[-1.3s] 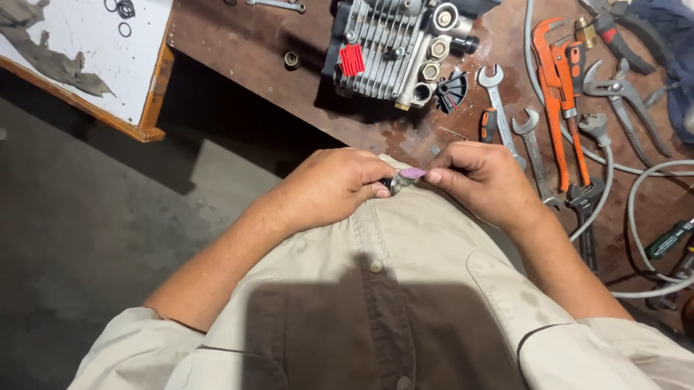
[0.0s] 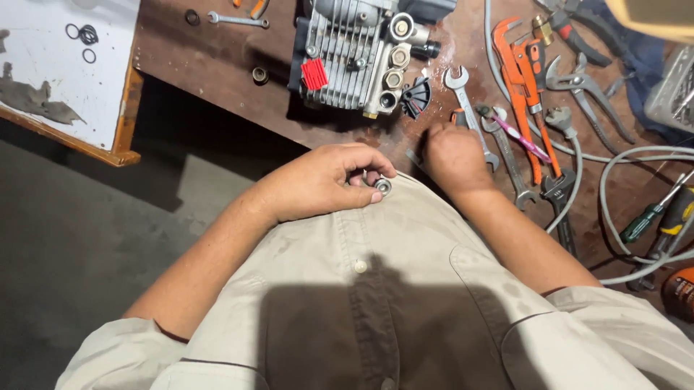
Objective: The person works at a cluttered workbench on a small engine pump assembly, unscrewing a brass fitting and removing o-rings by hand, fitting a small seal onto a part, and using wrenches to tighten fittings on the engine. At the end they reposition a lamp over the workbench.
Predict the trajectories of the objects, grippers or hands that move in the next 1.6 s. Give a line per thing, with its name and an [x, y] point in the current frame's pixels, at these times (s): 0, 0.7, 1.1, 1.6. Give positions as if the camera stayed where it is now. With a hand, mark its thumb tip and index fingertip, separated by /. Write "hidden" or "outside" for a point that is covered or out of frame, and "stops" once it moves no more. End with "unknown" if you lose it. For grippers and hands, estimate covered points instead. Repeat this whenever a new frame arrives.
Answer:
small round metal fitting: [382, 186] [424, 147] [432, 135] outside
left hand: [381, 197]/[390, 179] [421, 153]/[429, 143] [428, 140]/[440, 128] outside
right hand: [435, 140]/[438, 136] [437, 148]/[437, 150] [437, 151]/[437, 149] [481, 122]/[477, 126]

